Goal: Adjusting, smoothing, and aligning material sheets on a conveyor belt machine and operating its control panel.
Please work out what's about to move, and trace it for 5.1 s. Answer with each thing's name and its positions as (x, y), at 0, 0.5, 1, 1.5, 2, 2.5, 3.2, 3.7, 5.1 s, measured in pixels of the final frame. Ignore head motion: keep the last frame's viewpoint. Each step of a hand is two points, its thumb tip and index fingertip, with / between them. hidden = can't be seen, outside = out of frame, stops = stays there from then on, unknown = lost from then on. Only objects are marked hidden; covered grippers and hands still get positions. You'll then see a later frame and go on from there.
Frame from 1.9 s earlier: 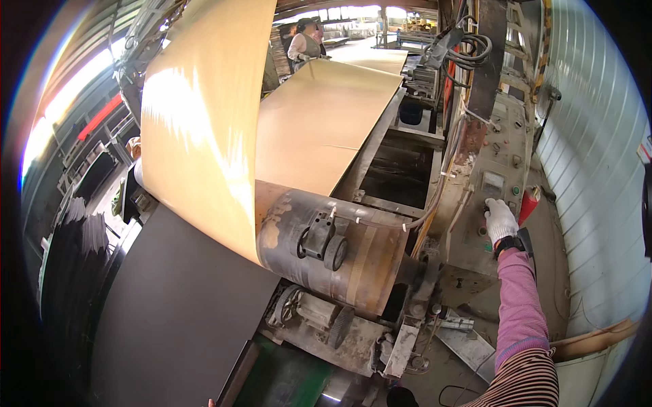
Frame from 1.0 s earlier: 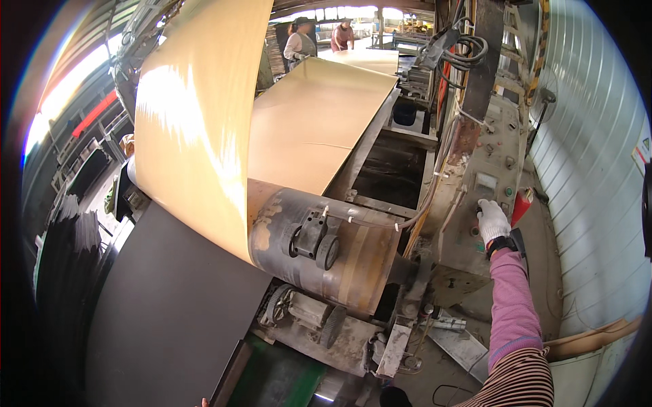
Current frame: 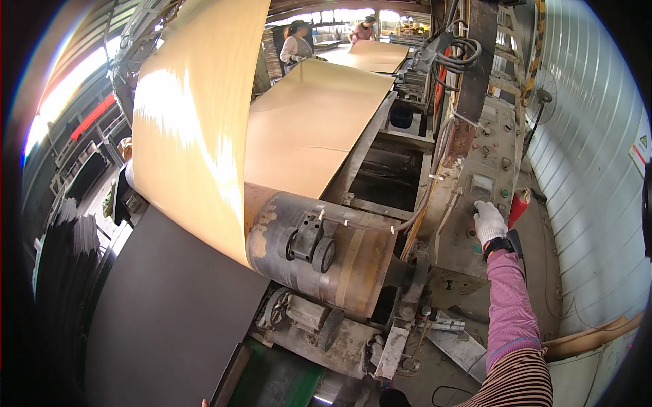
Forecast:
dark gray sheet: (168, 310) (166, 313) (167, 311) (173, 313) (152, 339) (179, 309) (173, 309) (170, 309) (151, 336)
left hand: (203, 398)/outside (205, 402)/(202, 404) (202, 404)/(199, 397) (202, 406)/(199, 404) (213, 397)/(215, 406) (215, 391)/(212, 396) (212, 388)/(208, 390) (212, 382)/(212, 394) (230, 381)/(221, 372)

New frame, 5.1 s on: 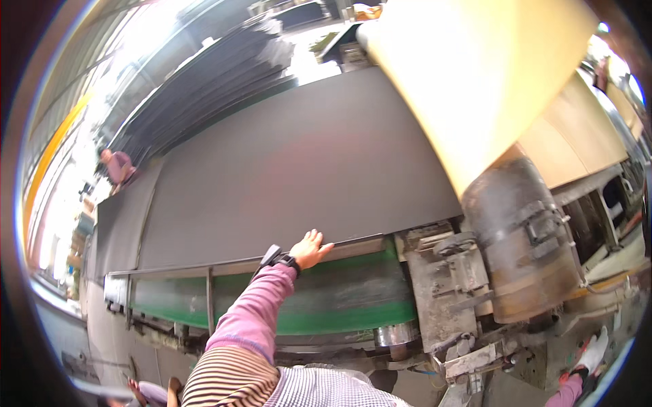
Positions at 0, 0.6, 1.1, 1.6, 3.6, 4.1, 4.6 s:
dark gray sheet: (295, 163) (331, 155) (332, 156) (331, 157) (303, 169) (328, 161) (336, 170)
left hand: (325, 251)/(325, 238) (312, 247)/(315, 240) (313, 245)/(314, 241) (317, 247)/(320, 236) (336, 250)/(337, 236) (315, 251)/(319, 239) (326, 253)/(331, 243)

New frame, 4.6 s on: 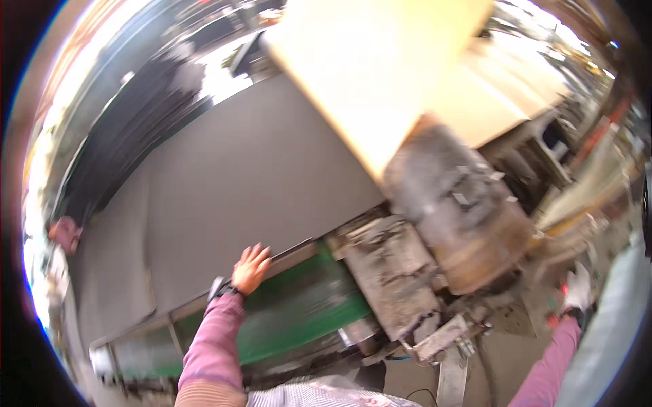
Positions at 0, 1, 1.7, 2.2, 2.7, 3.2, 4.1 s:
dark gray sheet: (255, 183) (254, 182) (261, 167) (261, 167) hidden hidden hidden
dark gray sheet: (115, 265) (115, 265) (151, 239) (182, 224) (205, 205) (253, 176) (265, 151)
left hand: (267, 268)/(269, 257) (284, 261)/(282, 247) (158, 315)/(153, 311) (177, 312)/(178, 307) (214, 287)/(214, 281) (243, 260)/(243, 259) (260, 234)/(255, 233)
right hand: (573, 274)/(579, 264) (549, 329)/(533, 316) (250, 262)/(259, 249) (309, 220)/(313, 215) (315, 381)/(317, 371) (503, 336)/(509, 328) (568, 277)/(573, 271)

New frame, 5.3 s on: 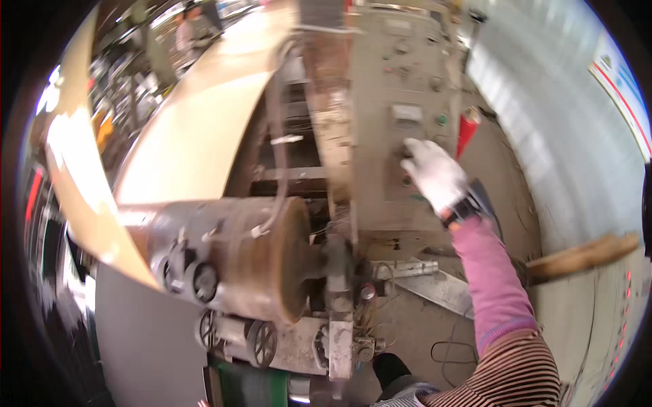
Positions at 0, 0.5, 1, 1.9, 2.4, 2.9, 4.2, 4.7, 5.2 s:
dark gray sheet: (143, 346) (150, 379) (143, 362) hidden hidden hidden hidden hidden hidden
dark gray sheet: hidden hidden outside (163, 401) outside stops
left hand: outside/(203, 404) outside/(215, 403) outside outside unknown
right hand: (410, 162)/(412, 149) outside outside/(205, 404) outside outside outside outside outside outside/(210, 406)

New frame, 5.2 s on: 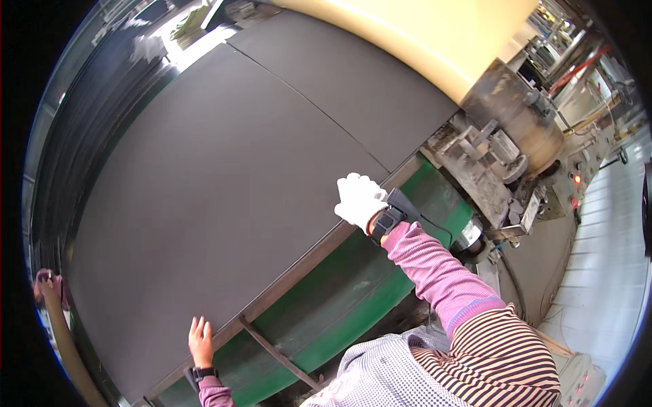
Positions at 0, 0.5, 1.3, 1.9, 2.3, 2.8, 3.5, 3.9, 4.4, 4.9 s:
dark gray sheet: (209, 198) (246, 153) (244, 146) (244, 157) (232, 178) (357, 64) (357, 64) (357, 64) (357, 64) hidden
dark gray sheet: hidden hidden (88, 373) (88, 373) (88, 373) (88, 373) (124, 358) (118, 300) (250, 165) (248, 154)
left hand: (209, 326)/(204, 318) (247, 296)/(242, 289) (237, 301)/(231, 292) (226, 309)/(214, 306) (225, 315)/(223, 309) (210, 314)/(202, 312) (187, 337)/(191, 345) (216, 316)/(214, 322) (238, 312)/(234, 303) (281, 268)/(266, 249)
right hand: (346, 202)/(350, 191) (376, 186)/(376, 171) (353, 336)/(342, 322) (346, 349)/(337, 337) (362, 332)/(354, 321) (329, 304)/(319, 295) (316, 229)/(304, 218) (366, 174)/(365, 170) (399, 148)/(400, 137) (345, 326)/(334, 313)

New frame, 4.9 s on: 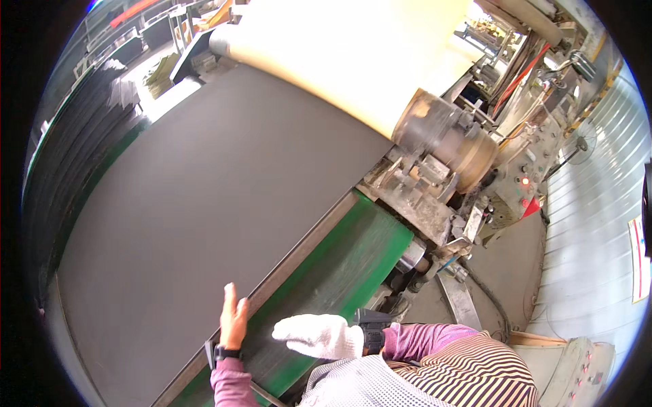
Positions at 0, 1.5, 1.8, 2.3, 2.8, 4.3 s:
dark gray sheet: (199, 203) (159, 263) (172, 231) (172, 231) (172, 231) hidden
dark gray sheet: hidden (91, 383) (91, 383) (110, 323) (102, 372) (213, 203)
left hand: (241, 305)/(227, 290) (237, 311)/(226, 313) (183, 346)/(171, 343) (188, 359)/(170, 356) (164, 374)/(164, 378) (202, 352)/(198, 342)
right hand: (292, 342)/(279, 331) (296, 358)/(284, 350) (281, 325)/(267, 314) (226, 309)/(214, 294) (284, 256)/(267, 242) (309, 340)/(298, 330)

